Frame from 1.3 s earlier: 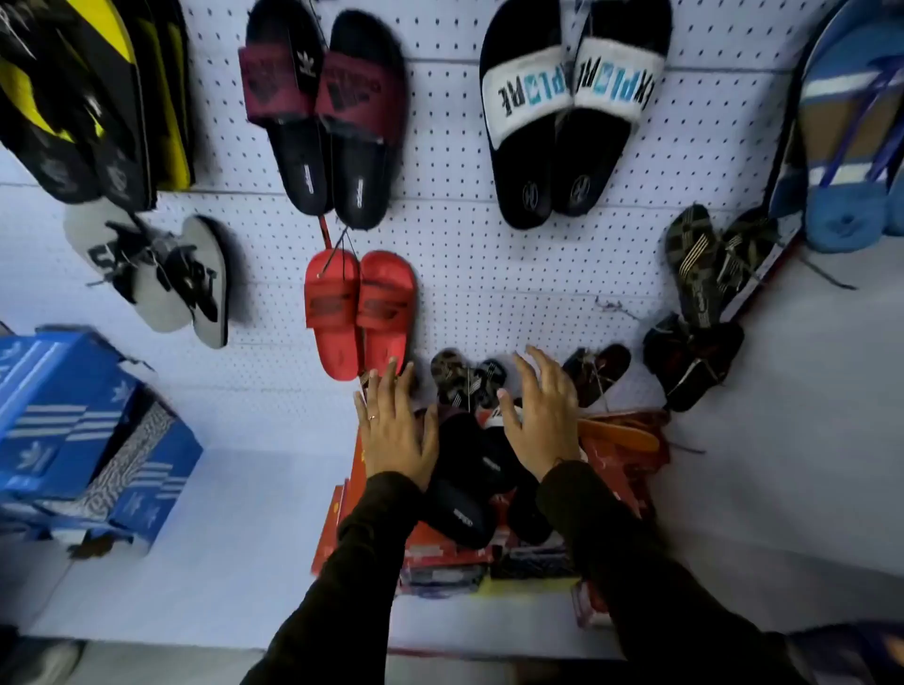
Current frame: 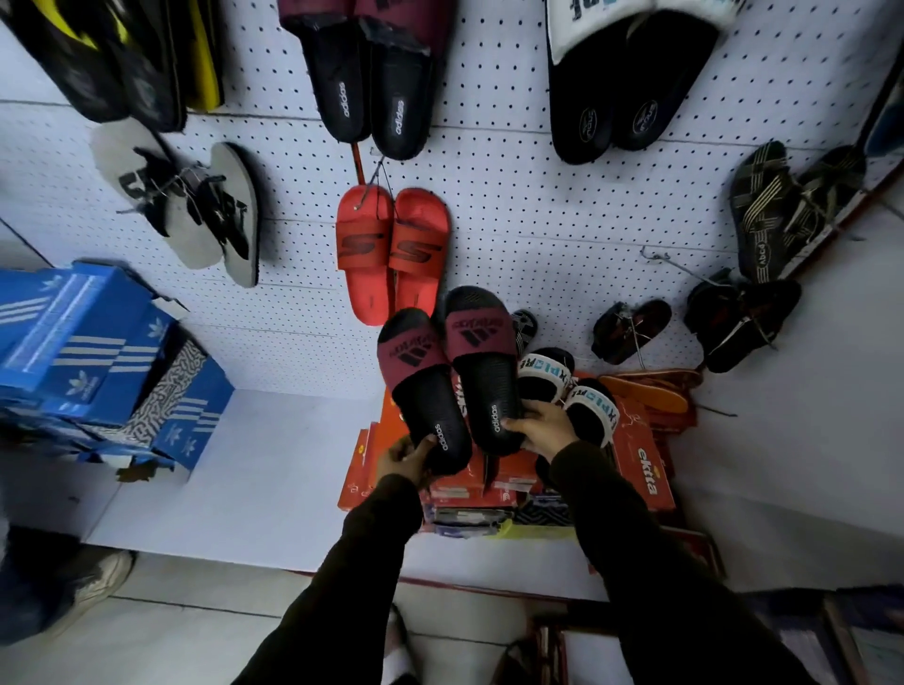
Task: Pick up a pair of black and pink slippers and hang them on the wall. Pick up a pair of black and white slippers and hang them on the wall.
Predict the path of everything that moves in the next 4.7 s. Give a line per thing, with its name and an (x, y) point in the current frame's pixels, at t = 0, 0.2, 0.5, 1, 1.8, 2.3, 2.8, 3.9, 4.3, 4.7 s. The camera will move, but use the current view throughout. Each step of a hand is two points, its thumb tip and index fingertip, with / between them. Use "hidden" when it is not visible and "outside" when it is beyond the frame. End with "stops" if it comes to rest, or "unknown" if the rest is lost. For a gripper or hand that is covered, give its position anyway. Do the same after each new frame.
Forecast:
black and pink Adidas slides pair: (452, 379) (438, 334) (407, 237) outside (334, 47) (344, 40) stops
black and white Explore slides pair: (568, 410) (568, 410) (568, 410) (568, 410) (568, 410) (568, 410) (564, 408) (590, 368) (663, 256) (804, 56)
left hand: (435, 437)/(424, 440) (413, 394)/(402, 386) (374, 317)/(367, 305) (288, 123)/(285, 118) (301, 136)/(294, 131) (397, 277)/(387, 270) (489, 414)/(481, 402) (522, 421)/(508, 419) (556, 336)/(532, 324) (594, 222)/(562, 209)
right hand: (501, 429)/(509, 409) (487, 396)/(496, 374) (467, 316)/(483, 288) (422, 132)/(447, 99) (398, 153)/(416, 133) (473, 279)/(468, 275) (560, 437)/(574, 429) (594, 440)/(603, 416) (651, 342)/(666, 308) (733, 211)/(761, 160)

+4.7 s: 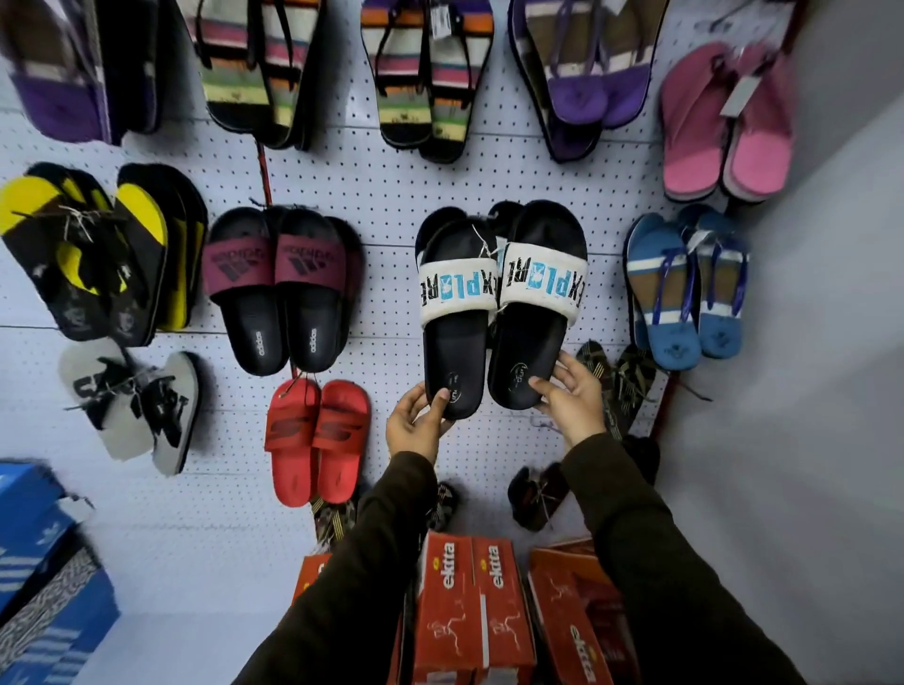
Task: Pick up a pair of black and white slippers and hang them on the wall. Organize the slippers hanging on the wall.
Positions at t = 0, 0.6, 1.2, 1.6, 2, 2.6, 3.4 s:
black and white Explore slides pair: (500, 308) (486, 292) (486, 276) (471, 267) (459, 265) (427, 260) (427, 260)
left hand: (444, 395)/(427, 388) (441, 354)/(426, 354) (466, 293)/(456, 254) (474, 294)/(463, 261) (444, 288)/(440, 254) (258, 295)/(248, 258) (268, 292)/(255, 257)
right hand: (531, 384)/(543, 353) (522, 362)/(529, 339) (515, 296)/(534, 256) (489, 303)/(511, 262) (481, 293)/(499, 259) (284, 301)/(292, 258) (308, 225)/(295, 162)

